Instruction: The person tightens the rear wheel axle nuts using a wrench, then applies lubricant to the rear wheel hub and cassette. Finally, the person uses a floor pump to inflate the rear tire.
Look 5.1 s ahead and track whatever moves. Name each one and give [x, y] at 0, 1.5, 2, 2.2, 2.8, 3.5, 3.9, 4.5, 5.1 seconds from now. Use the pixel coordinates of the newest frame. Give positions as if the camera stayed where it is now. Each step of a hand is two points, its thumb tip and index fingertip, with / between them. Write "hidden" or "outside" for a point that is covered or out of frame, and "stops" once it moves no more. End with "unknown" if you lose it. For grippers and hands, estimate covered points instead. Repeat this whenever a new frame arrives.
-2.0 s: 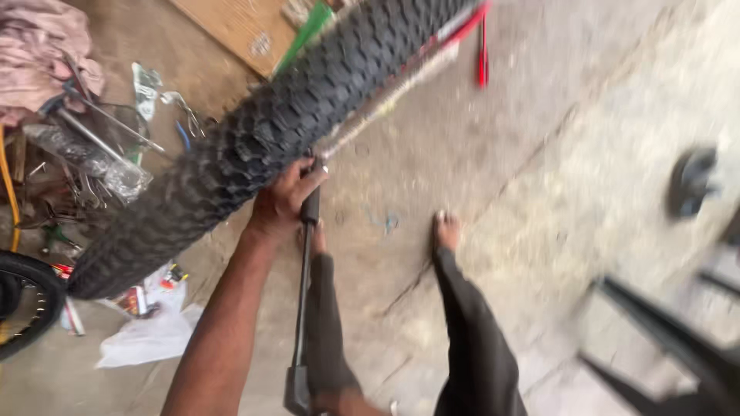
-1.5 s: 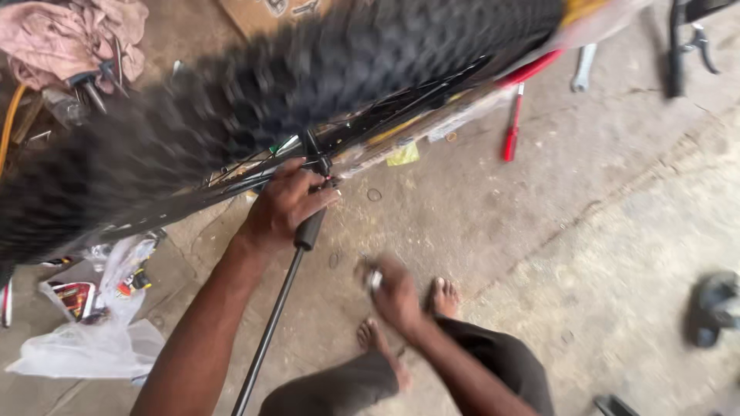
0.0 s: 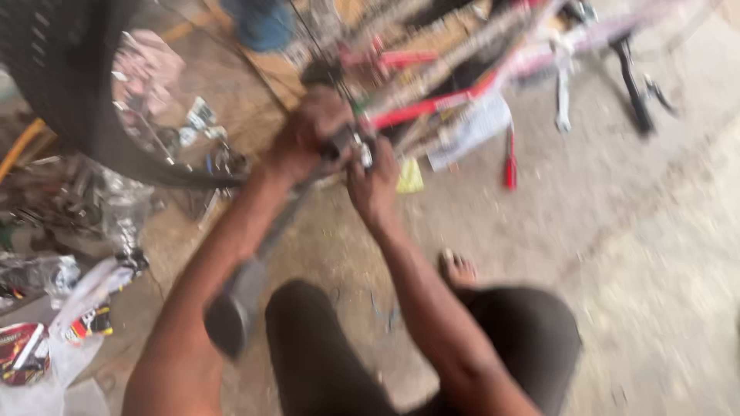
black bicycle kickstand: [275, 231] [274, 280] [260, 231] [256, 231] [261, 253] [256, 219] [240, 222] [249, 237] [246, 247]
silver combination wrench: [365, 156] [360, 163] [360, 159] [356, 159] [361, 224] [409, 143] [370, 195] [342, 195] [426, 137]
right hand: [352, 140]/[359, 137] [351, 148]/[350, 143] [350, 141]/[358, 135] [345, 137]/[353, 139] [375, 175]/[355, 185] [356, 140]/[361, 129] [338, 167]/[335, 170] [326, 164]/[322, 165] [364, 156]/[367, 146]

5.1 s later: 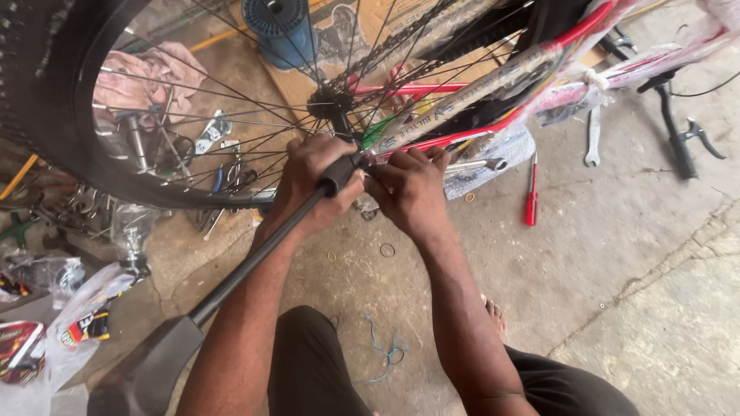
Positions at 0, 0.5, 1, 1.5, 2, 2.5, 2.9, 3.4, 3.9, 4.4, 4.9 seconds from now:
black bicycle kickstand: [237, 277] [225, 282] [244, 279] [239, 283] [254, 288] [264, 294] [290, 284] [250, 283] [260, 312] [253, 299] [235, 285]
silver combination wrench: [439, 171] [336, 238] [434, 177] [392, 216] [348, 234] [440, 174] [384, 198] [416, 185] [307, 234] [422, 176] [381, 199]
right hand: [373, 186]/[377, 176] [364, 198]/[343, 198] [363, 180]/[367, 165] [355, 202]/[358, 195] [334, 201]/[325, 194] [371, 187]/[372, 175] [354, 183]/[352, 176] [359, 189]/[365, 175] [321, 210]/[315, 198] [364, 187]/[367, 174] [344, 195]/[351, 190]

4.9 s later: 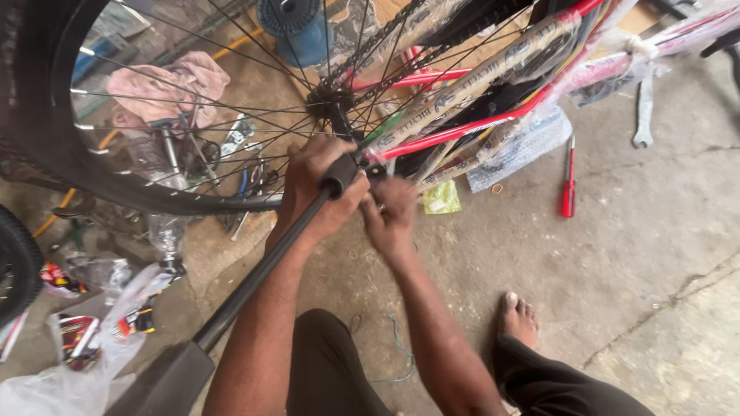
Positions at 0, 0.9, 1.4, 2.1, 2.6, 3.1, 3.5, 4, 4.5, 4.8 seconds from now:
black bicycle kickstand: [245, 289] [249, 297] [251, 294] [239, 282] [230, 290] [237, 298] [254, 292] [330, 237] [348, 268] [343, 279]
silver combination wrench: [395, 196] [435, 175] [376, 227] [366, 229] [365, 218] [431, 174] [351, 237] [459, 191] [445, 171] [373, 239]
left hand: [360, 174]/[354, 150] [370, 178]/[358, 149] [361, 176]/[355, 148] [358, 175]/[354, 149] [360, 176]/[354, 147] [367, 174]/[357, 149] [362, 165]/[358, 148] [391, 191]/[359, 152] [378, 186]/[355, 149] [378, 188]/[353, 145]
right hand: [357, 193]/[364, 188] [376, 182]/[383, 178] [364, 195]/[357, 192] [355, 201]/[347, 198] [347, 190]/[340, 186] [379, 191]/[385, 177] [363, 189]/[338, 179] [395, 187]/[401, 186] [389, 176]/[405, 166] [371, 200]/[370, 188]

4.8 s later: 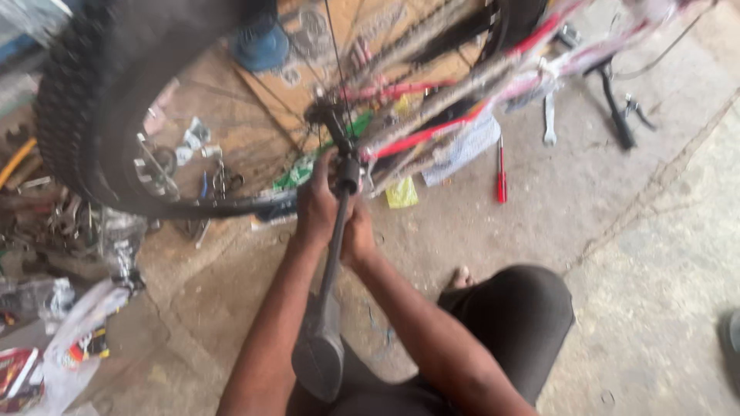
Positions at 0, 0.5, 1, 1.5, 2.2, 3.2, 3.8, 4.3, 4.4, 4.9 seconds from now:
black bicycle kickstand: [331, 268] [325, 266] [331, 264] [320, 288] [332, 287] [296, 286] [331, 262] [317, 260] [318, 262] [324, 276]
silver combination wrench: [351, 231] [417, 163] [432, 151] [411, 179] [416, 163] [358, 223] [384, 192] [408, 176] [414, 167] [360, 216]
left hand: [356, 184]/[332, 147] [355, 183]/[329, 147] [360, 182]/[329, 144] [349, 185]/[324, 147] [352, 188]/[328, 151] [342, 167]/[333, 151] [347, 165]/[342, 154] [346, 171]/[339, 152] [347, 181]/[341, 154] [347, 184]/[340, 151]
right hand: [349, 195]/[345, 186] [368, 177]/[384, 163] [373, 184]/[394, 168] [364, 177]/[374, 173] [372, 186]/[392, 168] [353, 195]/[339, 194] [351, 169]/[355, 174] [351, 183]/[379, 178] [361, 184]/[386, 171] [360, 188]/[344, 191]

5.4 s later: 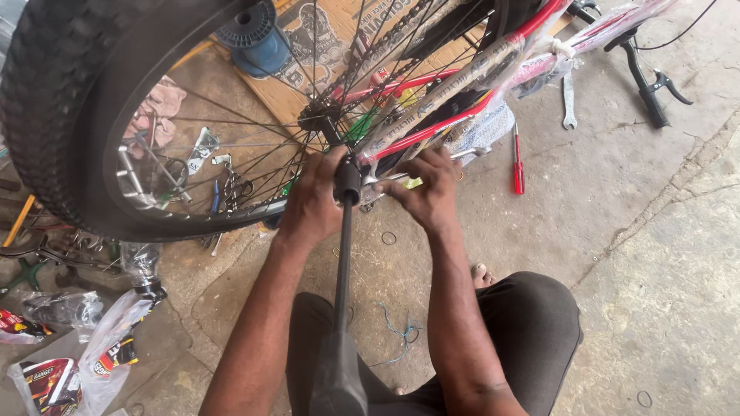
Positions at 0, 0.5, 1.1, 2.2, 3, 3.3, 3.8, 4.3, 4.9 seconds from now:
black bicycle kickstand: [342, 291] [335, 295] [334, 298] [328, 292] [330, 293] [336, 301] [328, 296] [324, 278] [329, 288]
silver combination wrench: [424, 169] [381, 204] [412, 175] [422, 166] [422, 169] [349, 237] [420, 168] [384, 207] [354, 234]
right hand: [370, 190]/[393, 168] [356, 180]/[355, 173] [364, 200]/[387, 179] [374, 188]/[398, 172] [374, 184]/[398, 171] [346, 194]/[319, 194] [374, 183]/[397, 171] [364, 185]/[367, 183] [348, 193]/[323, 191]

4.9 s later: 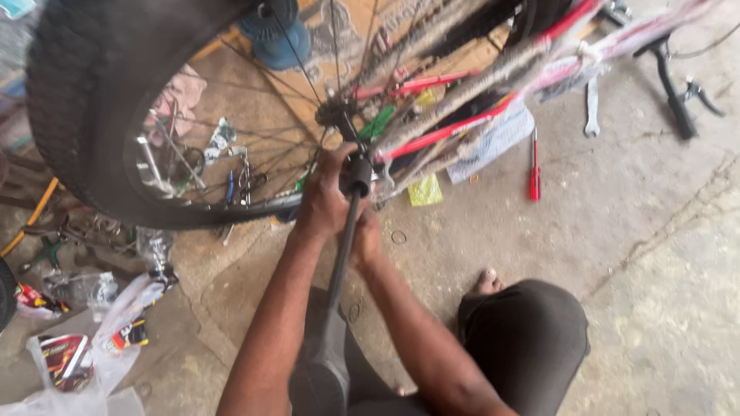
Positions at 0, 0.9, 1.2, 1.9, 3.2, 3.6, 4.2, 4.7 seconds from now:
black bicycle kickstand: [336, 283] [334, 276] [329, 278] [320, 280] [332, 269] [337, 270] [364, 222] [398, 189]
silver combination wrench: [364, 231] [394, 207] [422, 176] [427, 169] [412, 188] [415, 174] [436, 174] [458, 142]
left hand: [368, 184]/[353, 143] [373, 190]/[352, 145] [369, 181]/[350, 140] [370, 180]/[348, 139] [373, 181]/[349, 141] [367, 179]/[352, 138] [375, 168]/[359, 135] [365, 160]/[361, 134]
right hand: [360, 190]/[336, 187] [379, 184]/[375, 180] [391, 173]/[403, 165] [385, 182]/[410, 168] [382, 180]/[397, 180] [387, 176]/[409, 171] [399, 175]/[421, 169] [411, 160]/[426, 145]

